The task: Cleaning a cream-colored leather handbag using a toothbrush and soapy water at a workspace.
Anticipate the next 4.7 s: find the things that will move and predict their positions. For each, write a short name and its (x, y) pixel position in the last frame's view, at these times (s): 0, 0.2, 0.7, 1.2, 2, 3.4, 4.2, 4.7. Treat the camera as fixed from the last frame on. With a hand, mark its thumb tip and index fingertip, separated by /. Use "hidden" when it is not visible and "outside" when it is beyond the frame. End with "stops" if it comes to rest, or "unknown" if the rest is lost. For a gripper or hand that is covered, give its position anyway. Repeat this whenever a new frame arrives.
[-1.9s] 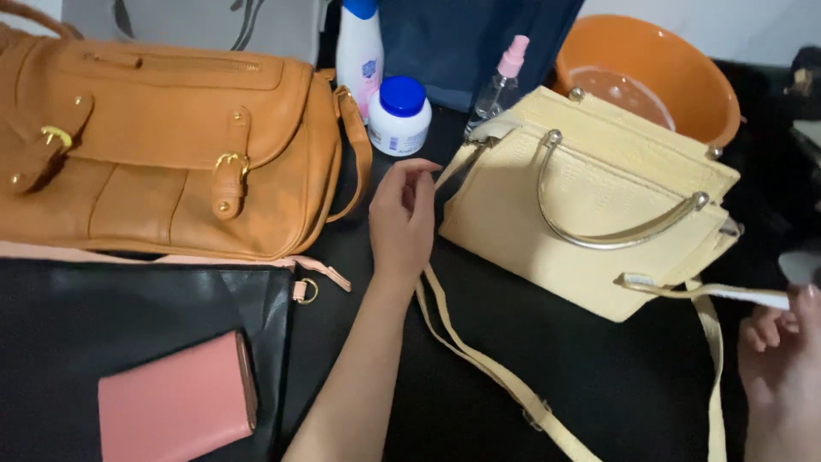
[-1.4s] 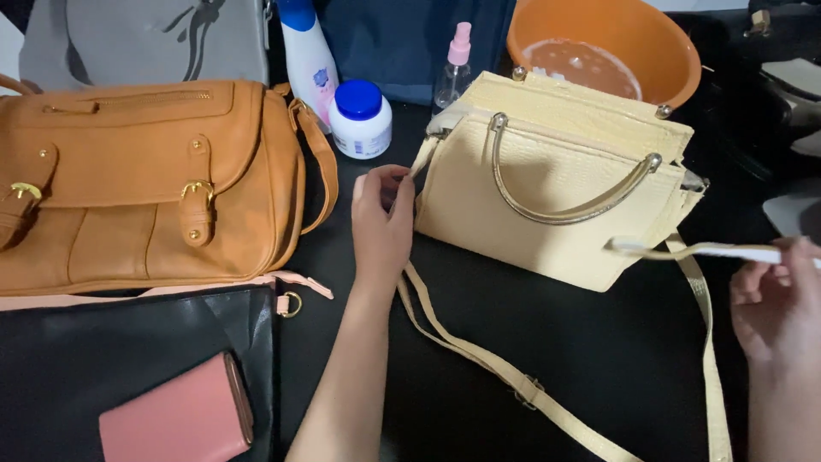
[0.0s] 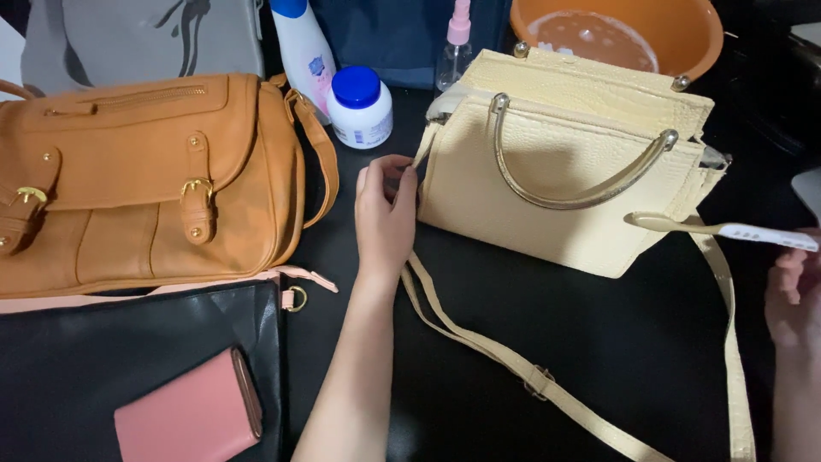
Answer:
white and beige toothbrush: (726, 231) (703, 235) (716, 227) (719, 223) (714, 229) stops
right hand: outside/(798, 237) (792, 222)/(753, 243) (805, 232)/(803, 249) outside/(813, 228) (803, 225)/(784, 225) stops

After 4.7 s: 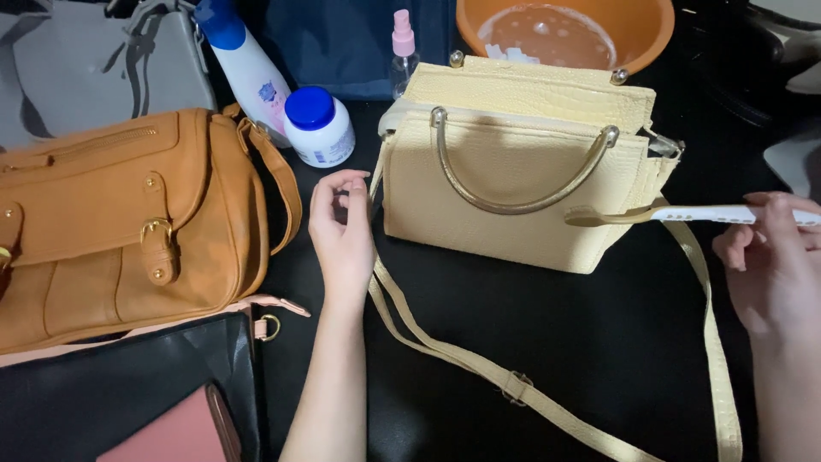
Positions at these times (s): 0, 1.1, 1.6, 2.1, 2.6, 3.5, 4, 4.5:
white and beige toothbrush: (685, 214) (704, 218) (718, 209) (714, 214) (698, 240) (749, 221) (659, 9) (646, 13)
cream leather handbag with metal handles: (518, 168) (518, 168) (519, 167) (527, 171) (540, 171) (530, 174) stops
left hand: (355, 183)/(365, 178) (430, 218)/(419, 186) (481, 221)/(493, 191) (482, 221)/(487, 224) (491, 232)/(487, 219) (480, 236)/(477, 222) stops
right hand: (770, 198)/(745, 200) (804, 198)/(769, 210) (812, 193)/(790, 222) (798, 200)/(773, 212) (755, 213)/(741, 235) outside/(815, 223) (650, 3)/(646, 9) outside/(636, 12)

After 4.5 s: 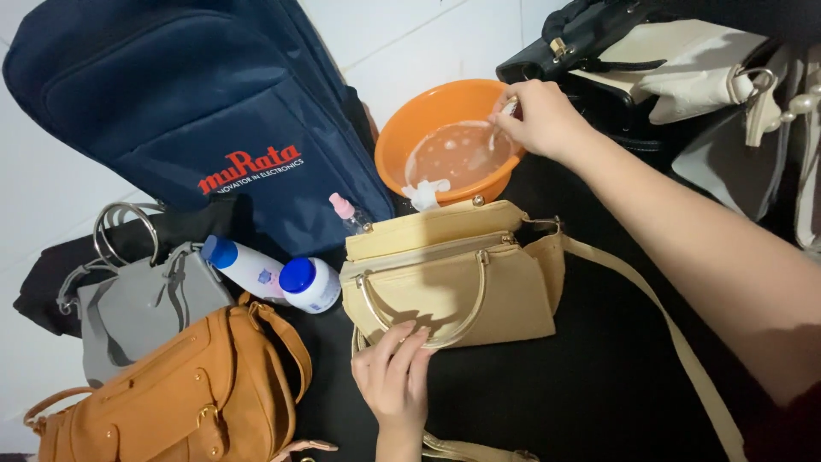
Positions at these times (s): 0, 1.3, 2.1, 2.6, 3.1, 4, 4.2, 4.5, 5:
white and beige toothbrush: (500, 121) (504, 146) (536, 144) (534, 147) (531, 145) (520, 149) (521, 146) (523, 141) (553, 161)
left hand: (426, 346)/(422, 331) (428, 342)/(424, 331) (427, 344)/(423, 333) (425, 345)/(423, 331) (426, 343)/(425, 331) (425, 340)/(424, 330) (426, 342)/(423, 330) (421, 335)/(424, 326) (420, 329)/(420, 323)
right hand: (494, 114)/(494, 121) (515, 153)/(493, 154) (569, 165)/(555, 145) (571, 176)/(561, 156) (573, 179)/(560, 158) (552, 171)/(544, 160) (560, 176)/(546, 158) (554, 174)/(546, 153) (574, 195)/(568, 178)

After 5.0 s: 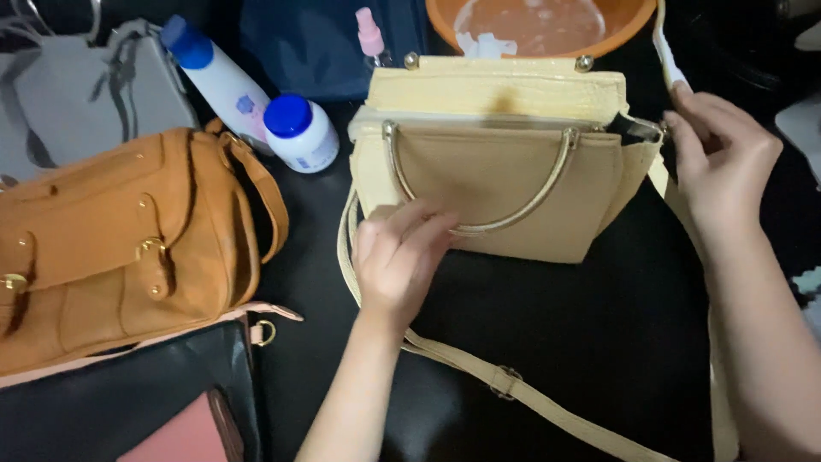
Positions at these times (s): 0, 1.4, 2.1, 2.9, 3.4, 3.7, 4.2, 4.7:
white and beige toothbrush: (667, 58) (657, 60) (658, 53) (659, 50) (662, 47) (726, 28) (732, 138) (707, 121)
right hand: (669, 112)/(676, 86) (657, 107)/(681, 75) (687, 92)/(691, 74) (691, 95)/(688, 83) (703, 89)/(695, 79) (758, 74)/(740, 65) (817, 102)/(809, 118) outside

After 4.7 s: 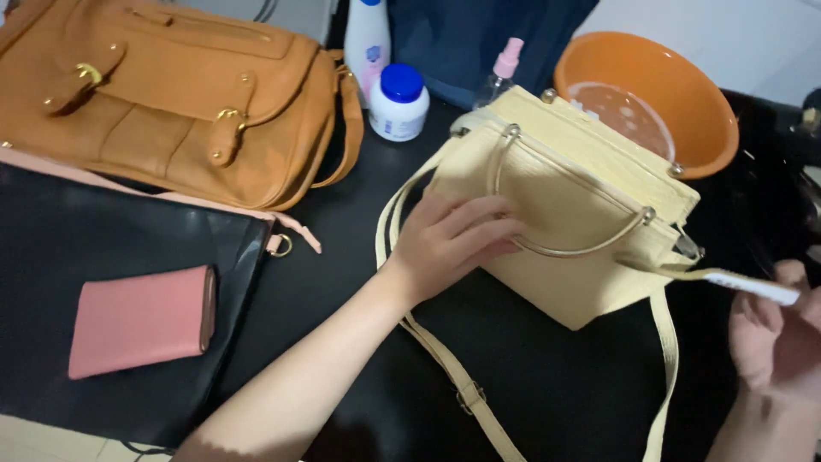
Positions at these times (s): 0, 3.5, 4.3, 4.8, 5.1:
white and beige toothbrush: (721, 278) hidden (722, 324) (656, 323) (621, 327)
cream leather handbag with metal handles: (567, 209) (558, 205) (548, 212) (540, 206) (524, 211)
left hand: (518, 238)/(516, 225) (521, 241)/(520, 223) (518, 242)/(514, 226) (478, 212)/(477, 204) (499, 252)/(512, 205)

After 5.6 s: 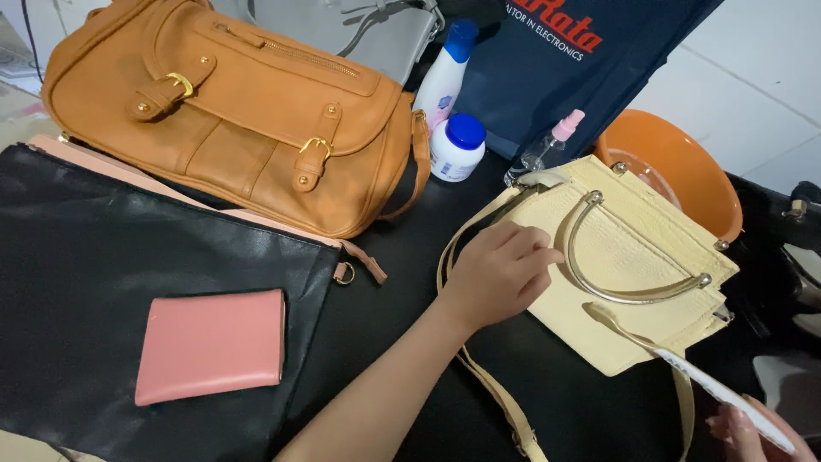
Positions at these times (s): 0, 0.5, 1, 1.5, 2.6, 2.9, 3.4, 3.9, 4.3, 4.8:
white and beige toothbrush: (682, 367) (685, 373) (659, 366) (649, 364) (693, 358) (653, 350) (663, 353) (676, 353) (660, 352) (685, 360)
left hand: (548, 262)/(557, 257) (559, 266)/(573, 245) (570, 280)/(585, 248) (573, 282)/(587, 246) (578, 282)/(595, 245) (576, 283)/(596, 247) (577, 282)/(596, 246) (577, 284)/(596, 248) (570, 276)/(593, 244) (556, 265)/(589, 241)
right hand: (731, 407)/(738, 396) (723, 408)/(728, 403) (698, 405)/(708, 416) (690, 403)/(692, 409) (720, 408)/(709, 406) (687, 401)/(681, 401) (700, 404)/(696, 404) (703, 405)/(702, 405) (699, 405)/(697, 407) (717, 409)/(709, 411)

